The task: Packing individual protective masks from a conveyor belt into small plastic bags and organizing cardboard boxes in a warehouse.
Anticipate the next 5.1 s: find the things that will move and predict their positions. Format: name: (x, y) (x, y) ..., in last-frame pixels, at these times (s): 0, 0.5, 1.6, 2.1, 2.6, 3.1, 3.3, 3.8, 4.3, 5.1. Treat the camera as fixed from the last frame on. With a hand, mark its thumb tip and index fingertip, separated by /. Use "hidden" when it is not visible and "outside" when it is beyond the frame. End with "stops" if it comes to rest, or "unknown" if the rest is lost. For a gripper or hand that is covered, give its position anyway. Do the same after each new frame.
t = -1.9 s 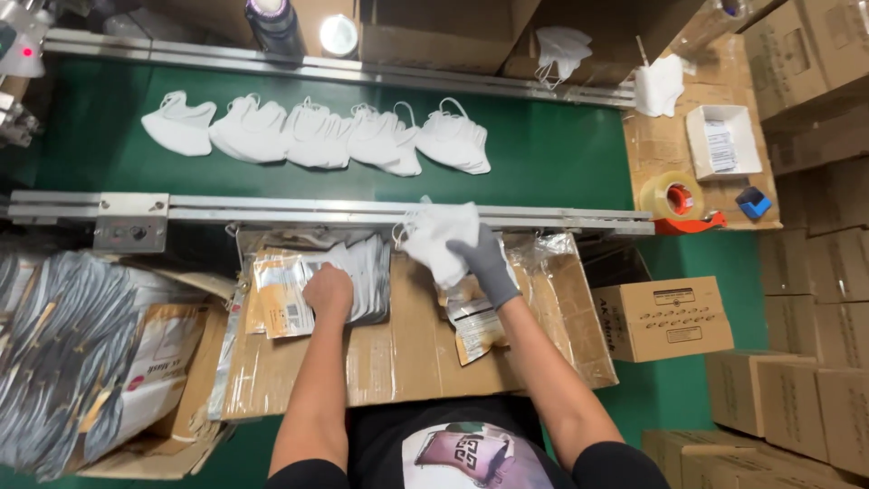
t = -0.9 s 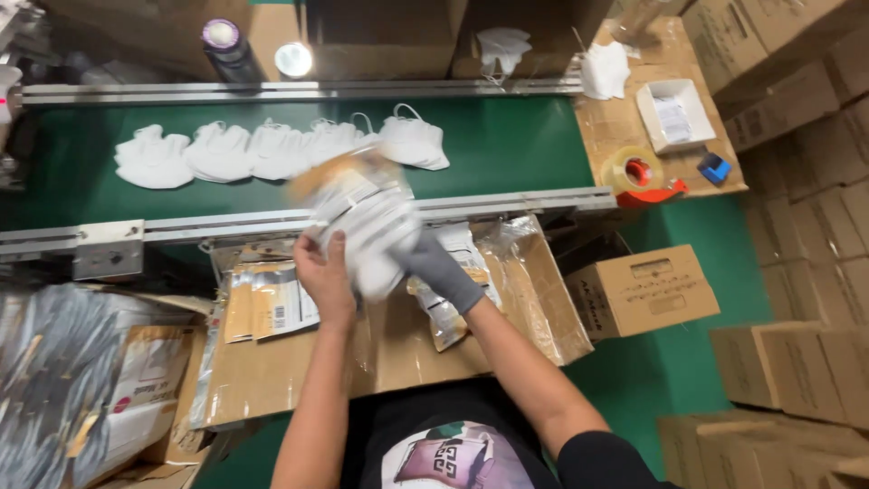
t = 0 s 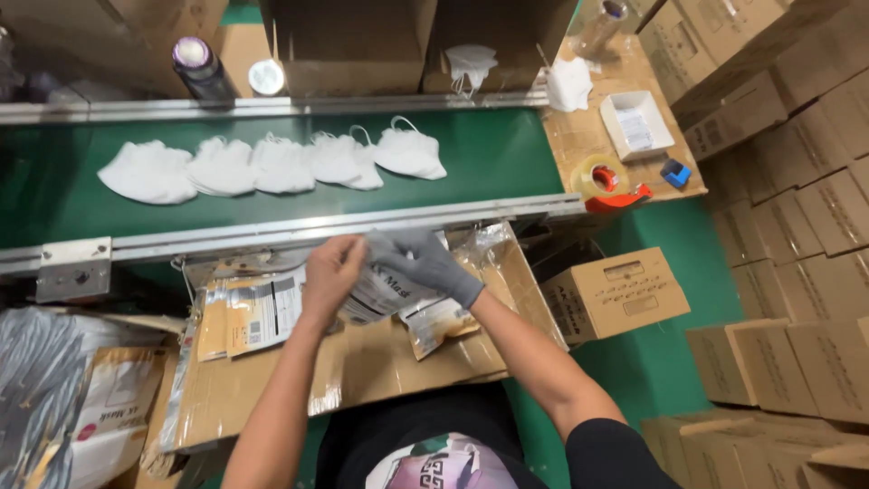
AK Mask plastic bag: (380, 283) (369, 267) (443, 309) stops
stack of white masks: (409, 152) (409, 152) (373, 135) (398, 130) (435, 131) (352, 152) (343, 161) (333, 154) (338, 164) (426, 116)
left hand: (361, 243)/(360, 243) (344, 215)/(342, 224) (339, 171)/(327, 172) (338, 163)/(332, 161) (309, 175)/(279, 173) (352, 196)/(336, 175) (337, 193)/(328, 183) (333, 182)/(328, 178) (338, 190)/(329, 177) (299, 303)/(297, 306)
right hand: (379, 262)/(381, 251) (411, 279)/(411, 283) (375, 152)/(389, 150) (395, 153)/(401, 139) (444, 152)/(448, 136) (371, 166)/(381, 135) (375, 166)/(375, 139) (366, 171)/(366, 168) (359, 204)/(356, 174) (360, 216)/(363, 194)

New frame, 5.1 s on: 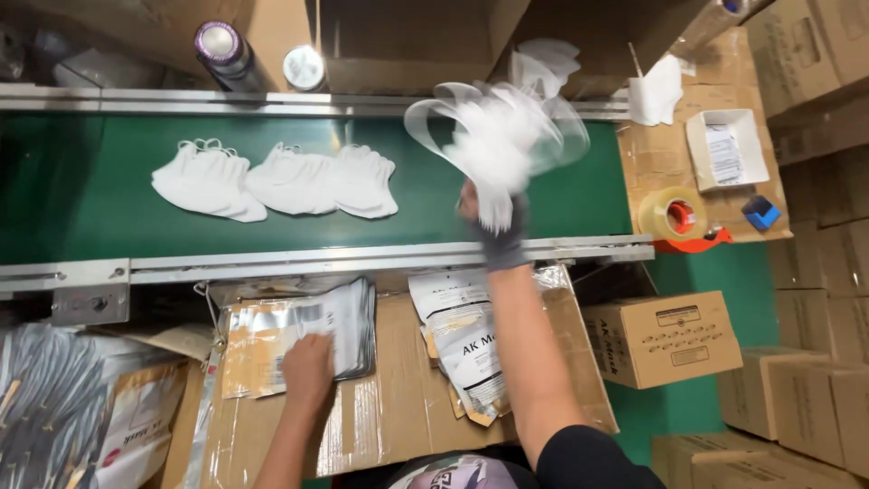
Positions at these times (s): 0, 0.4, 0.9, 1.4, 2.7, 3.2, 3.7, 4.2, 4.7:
stack of white masks: (494, 152) (390, 278) (321, 325) (384, 306) hidden hidden hidden hidden hidden
AK Mask plastic bag: (288, 342) (288, 345) (268, 358) (339, 291) (414, 354) (507, 310) (427, 328) (518, 290) hidden
pile of filled mask bags: (462, 340) (462, 340) (462, 340) (462, 340) (462, 340) (462, 340) (442, 339) (534, 311) (551, 321)
stack of white masks: (361, 182) (361, 182) (361, 182) (361, 182) (361, 182) (361, 182) (361, 182) (361, 182) (455, 171)
left hand: (326, 339)/(324, 342) (329, 330)/(328, 328) (313, 350)/(306, 344) (382, 327)/(377, 320) (409, 311)/(402, 311) (429, 308)/(403, 286) (454, 392)/(416, 325) (528, 361)/(500, 287) (416, 217)/(404, 189)
right hand: (399, 246)/(403, 218) (400, 282)/(401, 252) (341, 323)/(333, 319) (388, 319)/(388, 305) (414, 331)/(418, 324) (535, 319)/(531, 295) (464, 319)/(474, 316) (565, 270)/(594, 242) (444, 179)/(461, 172)

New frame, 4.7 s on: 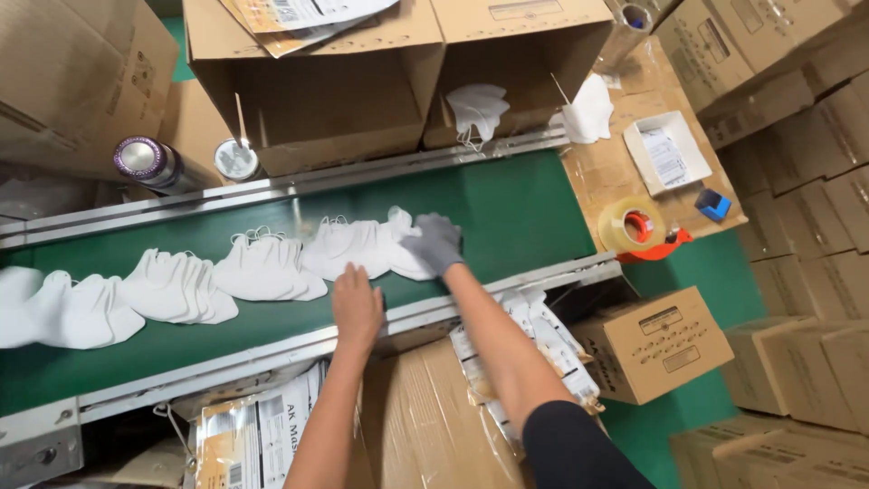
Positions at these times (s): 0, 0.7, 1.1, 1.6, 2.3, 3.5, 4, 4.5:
stack of white masks: (405, 244) (345, 252) (339, 263) (335, 249) (272, 316) (349, 381) (285, 452) (377, 436)
AK Mask plastic bag: (261, 435) (261, 435) (261, 435) (261, 435) (261, 435) (259, 459) (242, 488) (319, 438)
left hand: (378, 288)/(360, 263) (417, 325)/(417, 318) (410, 327)/(405, 325) (306, 276)/(295, 270) (267, 320)/(244, 300) (303, 428)/(303, 427) (302, 456)/(285, 446) (368, 437)/(360, 433)
right hand: (401, 241)/(417, 230) (354, 248)/(371, 218) (346, 260)/(360, 248) (339, 261)/(350, 229) (293, 334)/(289, 304) (357, 378)/(356, 346) (306, 440)/(294, 424) (373, 425)/(375, 395)

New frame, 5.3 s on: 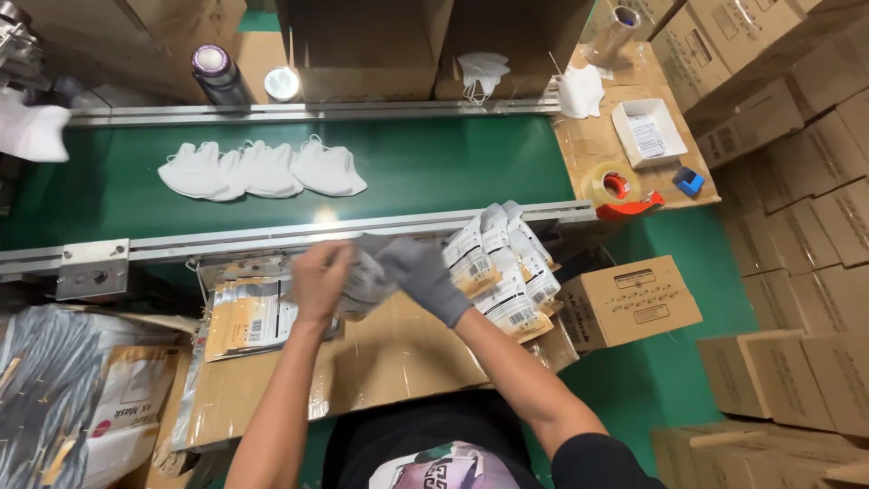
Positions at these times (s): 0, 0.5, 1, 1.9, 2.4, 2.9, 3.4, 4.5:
AK Mask plastic bag: (350, 278) (370, 294) (473, 311) (438, 293) stops
stack of white masks: (327, 168) (327, 168) (327, 168) (341, 121) (354, 128) (410, 124) (377, 139) (279, 146)
left hand: (354, 253)/(352, 246) (385, 246)/(377, 250) (460, 342)/(445, 311) (294, 165)/(274, 158) (337, 175)/(334, 167) (363, 179)/(358, 178) (334, 163)/(302, 139) (280, 186)/(266, 165)
right hand: (384, 269)/(380, 263) (385, 267)/(388, 265) (468, 278)/(474, 271) (351, 147)/(361, 139) (373, 158)/(372, 149) (422, 158)/(424, 149) (393, 167)/(396, 157) (308, 150)/(315, 128)

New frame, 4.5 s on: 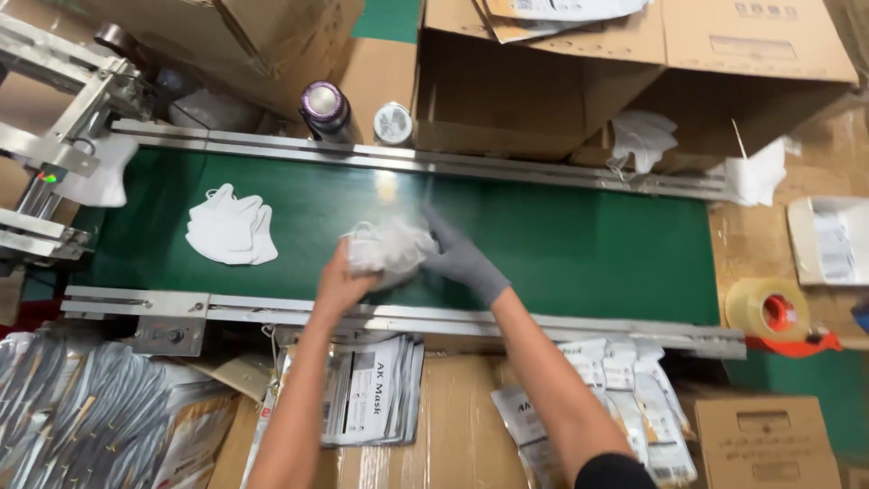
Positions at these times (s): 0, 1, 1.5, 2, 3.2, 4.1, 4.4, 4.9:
stack of white masks: (388, 250) (415, 286) (511, 218) (546, 276) (424, 385) (441, 485) hidden hidden
few loose white masks: (642, 139) (642, 139) (633, 130) (533, 225) hidden hidden hidden hidden
AK Mask plastic bag: (346, 391) (346, 391) hidden hidden (336, 396) (421, 361) (424, 364) (423, 467)
left hand: (375, 268)/(362, 240) (412, 286)/(399, 263) (480, 206)/(476, 200) (508, 274)/(510, 258) (391, 398)/(388, 395) (408, 421)/(391, 405) (443, 441)/(476, 420) (412, 435)/(413, 424)
right hand: (417, 241)/(425, 202) (429, 290)/(437, 236) (655, 133)/(657, 129) (569, 226)/(570, 223) (440, 375)/(429, 357) (450, 428)/(450, 396) (431, 396)/(432, 369) (475, 483)/(481, 460)

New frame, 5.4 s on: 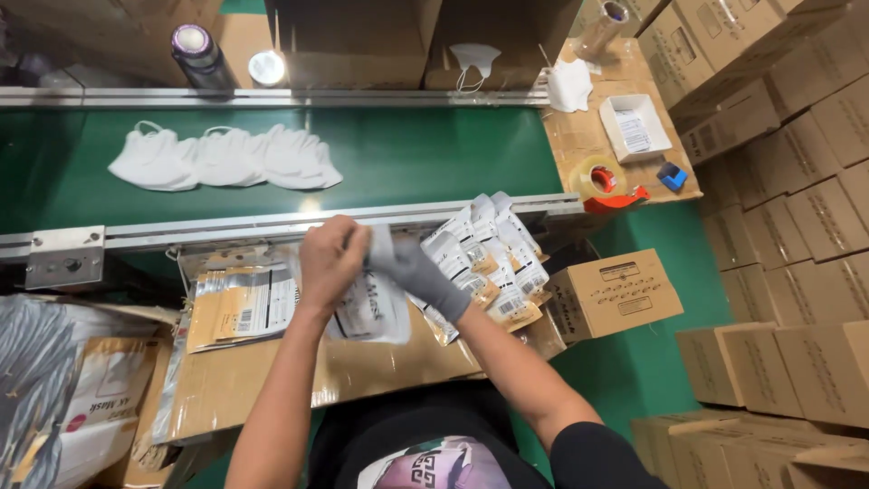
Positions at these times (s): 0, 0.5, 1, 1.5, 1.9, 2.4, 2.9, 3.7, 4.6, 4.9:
AK Mask plastic bag: (364, 292) (440, 303) (430, 265) stops
stack of white masks: (300, 159) (300, 159) (302, 98) (294, 64) (268, 62) (275, 62) (214, 66) (226, 117) (262, 174) (256, 188)
left hand: (359, 232)/(352, 238) (438, 308)/(423, 275) (302, 185)/(296, 186) (335, 164)/(327, 156) (240, 156)/(240, 157) (186, 160)/(165, 157) (257, 173)/(234, 151) (278, 194)/(258, 170) (287, 307)/(284, 305) (291, 300)/(285, 299)
right hand: (374, 264)/(376, 274) (409, 228)/(427, 229) (317, 156)/(350, 147) (334, 136)/(336, 130) (319, 137)/(319, 130) (340, 136)/(341, 127) (284, 152)/(275, 108) (276, 190)/(274, 154) (326, 225)/(327, 217) (321, 231)/(326, 218)

